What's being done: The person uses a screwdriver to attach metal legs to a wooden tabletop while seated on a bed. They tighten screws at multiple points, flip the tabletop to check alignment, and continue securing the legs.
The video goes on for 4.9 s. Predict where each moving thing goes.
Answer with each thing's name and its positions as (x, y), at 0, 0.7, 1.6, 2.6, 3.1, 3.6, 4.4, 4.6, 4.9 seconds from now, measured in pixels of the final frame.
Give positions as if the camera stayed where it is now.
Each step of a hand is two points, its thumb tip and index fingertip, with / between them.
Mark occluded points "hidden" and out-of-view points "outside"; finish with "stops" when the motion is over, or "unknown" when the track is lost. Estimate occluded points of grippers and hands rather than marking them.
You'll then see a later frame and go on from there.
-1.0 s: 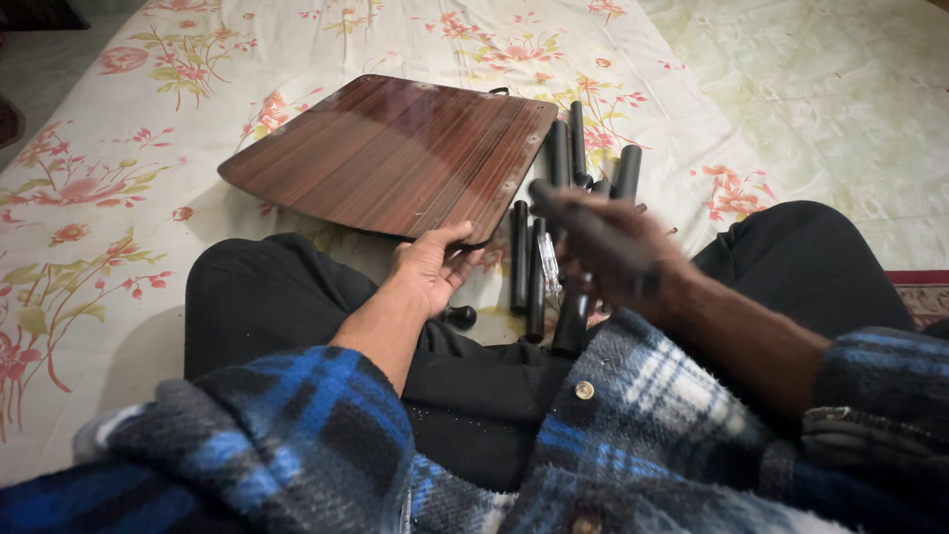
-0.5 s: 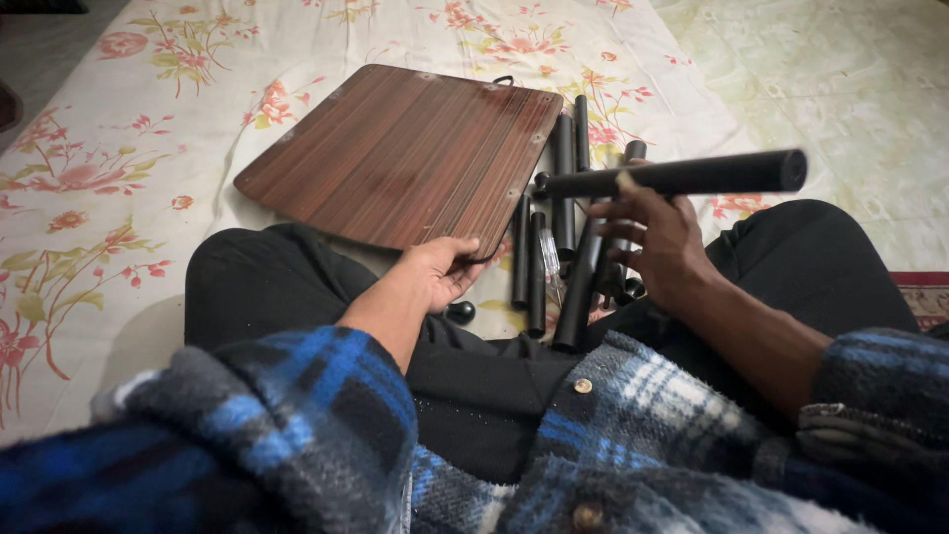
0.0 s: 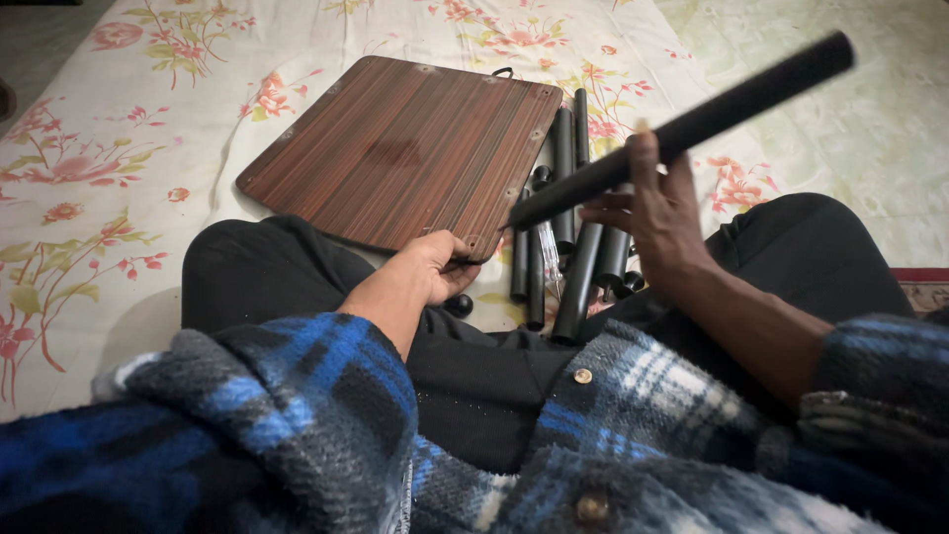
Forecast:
long black metal leg: (679, 135) (606, 126) (477, 111) (483, 100) (475, 106) (482, 108) (472, 104) (471, 105) (480, 102)
left hand: (466, 245)/(474, 246) (468, 246)/(475, 249) (468, 250)/(472, 247) (466, 244)/(470, 245) (472, 243)/(474, 246) (474, 244)/(475, 245) (476, 238)/(474, 243) (461, 219)/(474, 236) (464, 198)/(476, 232)
right hand: (649, 137)/(638, 148) (557, 155)/(563, 157) (452, 162)/(480, 131) (461, 169)/(485, 133) (445, 165)/(482, 127) (450, 167)/(486, 127) (527, 253)/(534, 247) (492, 310)/(491, 288) (479, 316)/(480, 292)

